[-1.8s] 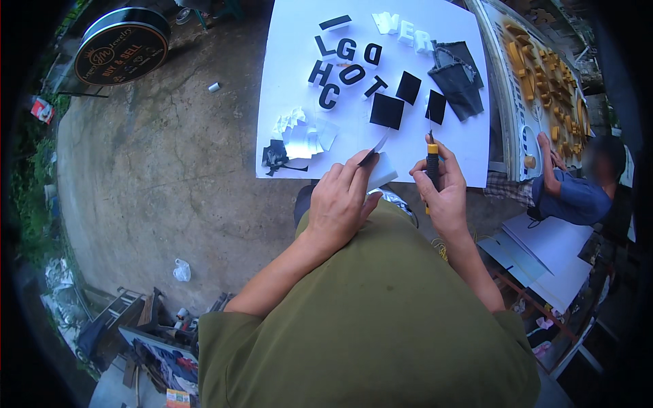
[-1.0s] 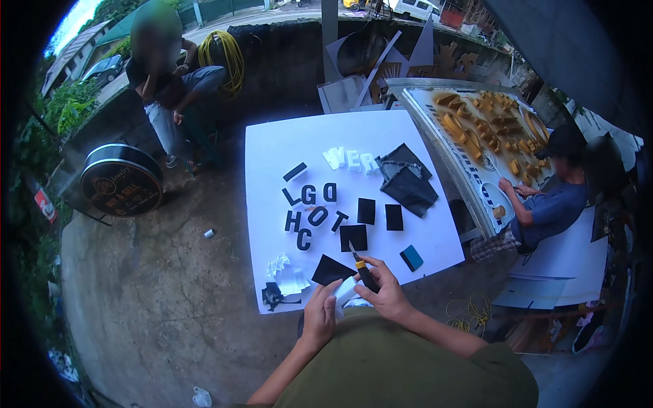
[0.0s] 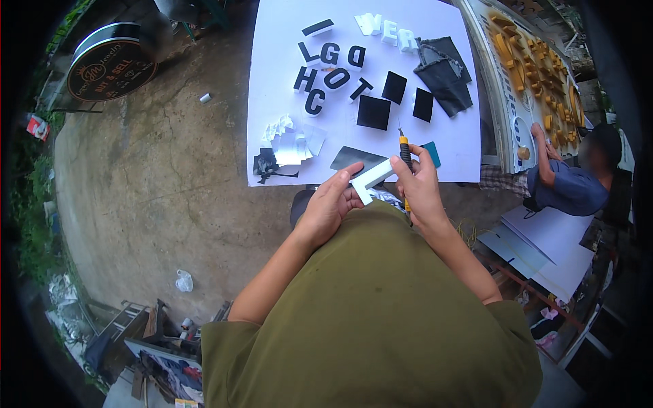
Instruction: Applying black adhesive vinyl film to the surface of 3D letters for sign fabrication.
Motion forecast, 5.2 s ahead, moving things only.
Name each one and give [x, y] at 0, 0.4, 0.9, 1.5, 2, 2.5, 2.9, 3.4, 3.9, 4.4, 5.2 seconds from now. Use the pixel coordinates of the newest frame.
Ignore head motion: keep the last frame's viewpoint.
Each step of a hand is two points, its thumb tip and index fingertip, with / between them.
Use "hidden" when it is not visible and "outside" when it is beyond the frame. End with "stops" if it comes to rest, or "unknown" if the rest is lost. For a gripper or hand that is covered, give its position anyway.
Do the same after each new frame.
black vinyl film piece: [357, 160] [359, 157] [343, 144] [352, 149] [342, 140] [359, 152] [345, 156] [286, 158] [292, 154] [316, 139] [296, 191]
white 3D letter L: [371, 177] [373, 175] [356, 161] [356, 173] [346, 160] [367, 173] [350, 177] [357, 160] [354, 155] stops
yellow and black utility knife: [405, 154] [406, 153] [417, 151] [421, 161] [427, 170] [388, 159] [372, 170] [374, 161] [369, 165] [353, 180] [384, 166]
left hand: [344, 171]/[361, 166] [365, 183]/[358, 164] [360, 185]/[343, 150] [354, 186]/[351, 154] [338, 172]/[341, 147] [355, 183]/[357, 158] [340, 158]/[343, 160] [296, 167]/[291, 161] [313, 173]/[293, 156] [335, 164]/[315, 140] [315, 215]/[294, 190]
right hand: [393, 157]/[400, 149] [394, 156]/[401, 150] [408, 159]/[419, 143] [416, 173]/[424, 152] [422, 180]/[428, 165] [384, 176]/[386, 152] [366, 185]/[369, 164] [365, 172]/[374, 157] [368, 174]/[376, 157] [361, 194]/[361, 171] [382, 181]/[386, 162]

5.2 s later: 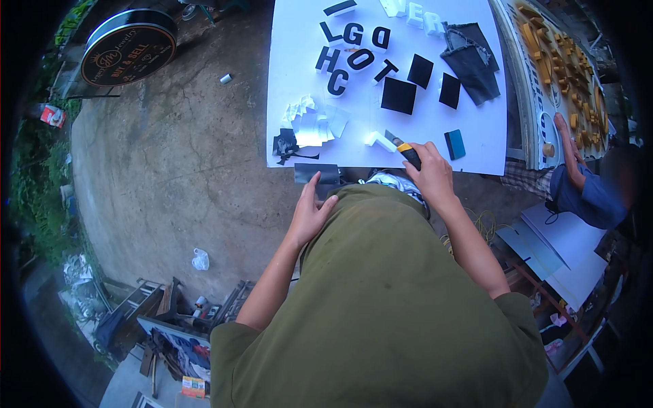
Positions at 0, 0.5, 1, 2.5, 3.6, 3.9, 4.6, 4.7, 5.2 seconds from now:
black vinyl film piece: [316, 174] [315, 152] [369, 155] [329, 254] [381, 173] [381, 175] [384, 176] [384, 174] [383, 181]
yellow and black utility knife: [408, 153] [425, 143] hidden [419, 125] stops
left hand: [334, 200]/[314, 173] [321, 161]/[313, 152] [365, 168]/[350, 152] [323, 205]/[345, 185] [373, 162]/[383, 163] [373, 156]/[379, 163] [377, 152]/[372, 163] stops
right hand: [405, 168]/[410, 149] [420, 154]/[430, 140] [407, 134]/[408, 122] [342, 244]/[338, 243] [388, 151]/[384, 136] [388, 148]/[383, 138] [388, 148]/[384, 138] [389, 147]/[386, 136] [392, 153]/[386, 144]

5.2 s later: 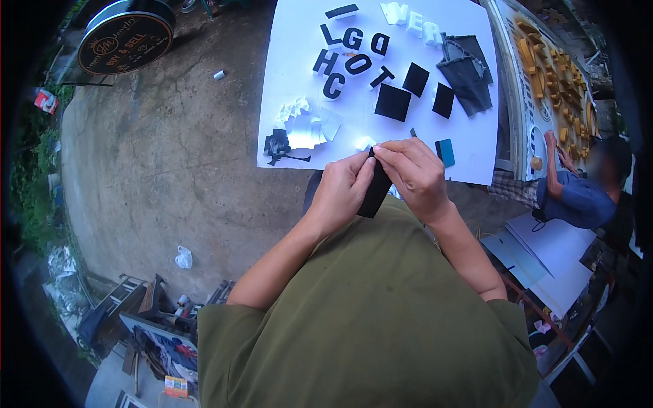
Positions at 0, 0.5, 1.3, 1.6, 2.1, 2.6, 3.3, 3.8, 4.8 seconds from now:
black vinyl film piece: [377, 186] [376, 190] [378, 168] [376, 159] [379, 157] [377, 149] [370, 160] [370, 152] [376, 181]
left hand: [372, 161]/[366, 169] [370, 167]/[364, 174] [367, 168]/[373, 151] [371, 162]/[377, 137] [373, 161]/[379, 137] [369, 151]/[376, 128] [360, 147]/[370, 133] [362, 140]/[370, 128] [373, 161]/[378, 136]
right hand: [386, 159]/[382, 149] [383, 165]/[381, 153] [391, 150]/[395, 142] [390, 142]/[392, 132] [391, 141]/[394, 135] [387, 135]/[390, 128] [376, 143]/[385, 133] [382, 133]/[387, 119] [383, 149]/[382, 146]

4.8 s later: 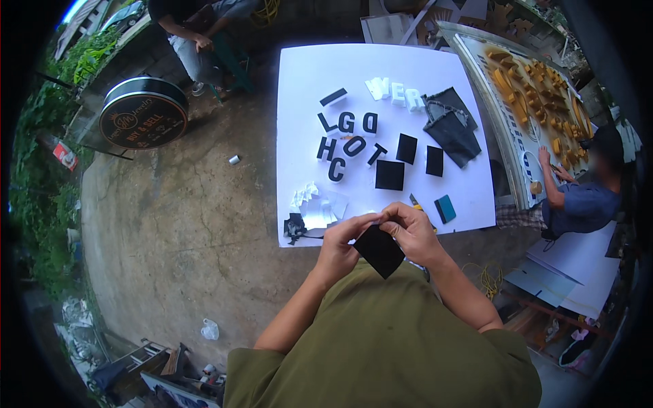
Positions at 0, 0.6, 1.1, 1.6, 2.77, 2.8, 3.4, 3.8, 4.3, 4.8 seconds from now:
black vinyl film piece: [380, 251] [391, 232] [381, 239] [382, 242] [373, 244] [369, 246] [351, 240] [374, 236] stops
white vinyl backing paper: hidden hidden hidden [367, 238] [357, 244] [353, 245] [334, 232] hidden hidden hidden
left hand: [375, 235]/[377, 214] [378, 232]/[375, 230] [373, 235]/[371, 230] [371, 244]/[367, 237] [370, 244]/[368, 246] [366, 245]/[362, 247] [349, 241]/[348, 240] [370, 236]/[372, 235] [370, 233]/[368, 238] [368, 230]/[366, 234]
right hand: [382, 224]/[381, 221] [391, 210]/[392, 209] [387, 218]/[390, 214] [388, 222]/[393, 217] [394, 225]/[399, 221] [397, 227]/[401, 222] [373, 231]/[385, 213] [391, 218]/[388, 223] [381, 222]/[384, 223] [378, 220]/[382, 221]

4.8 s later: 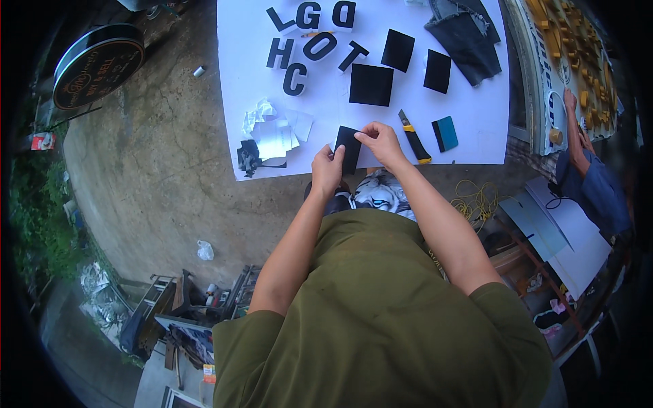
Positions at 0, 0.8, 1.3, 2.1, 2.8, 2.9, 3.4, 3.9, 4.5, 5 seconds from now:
teal and black squeegee: [445, 134] [445, 134] [445, 134] [445, 134] [445, 134] [445, 134] [445, 134] [447, 131] [351, 116] [348, 123]
left hand: [343, 147]/[342, 151] [341, 146]/[341, 150] [343, 145]/[341, 149] [344, 154]/[344, 158] [343, 157]/[344, 160] [343, 157]/[344, 160] [343, 158]/[343, 160] [344, 155]/[345, 159] stops
right hand: [356, 135]/[362, 136] [354, 134]/[361, 134] [355, 133]/[364, 132] [355, 131]/[356, 128] [355, 133]/[351, 124] [355, 134]/[352, 122] [381, 126]/[388, 111] [441, 132]/[455, 123] [357, 120]/[356, 111] [357, 126]/[356, 119]

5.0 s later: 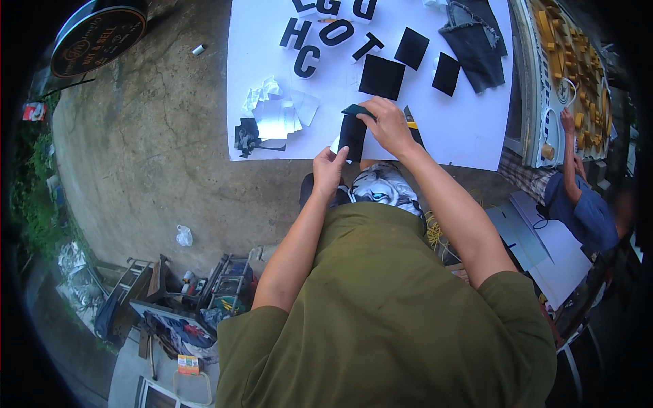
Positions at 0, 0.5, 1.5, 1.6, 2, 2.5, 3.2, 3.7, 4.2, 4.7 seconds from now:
teal and black squeegee: [356, 111] [352, 123] [351, 122] [352, 123] [350, 154] [351, 157] [359, 125] [372, 136] [372, 129] [381, 129]
white vinyl backing paper: [335, 146] [340, 158] [319, 130] [316, 126] [304, 111] stops
left hand: [346, 146]/[345, 154] [343, 160]/[344, 163] [345, 115]/[341, 102] [351, 117]/[348, 104] [352, 121]/[349, 109] [354, 121]/[348, 105] [359, 144]/[336, 121] [361, 146]/[353, 115] [360, 149]/[355, 117] [360, 147]/[349, 119]
right hand: [362, 116]/[361, 109] [360, 128]/[357, 121] [360, 130]/[356, 123] [361, 130]/[356, 124] [362, 155]/[356, 149] [361, 160]/[356, 153] [368, 127]/[367, 121] [382, 132]/[378, 130] [380, 127]/[375, 125] [383, 133]/[384, 125]

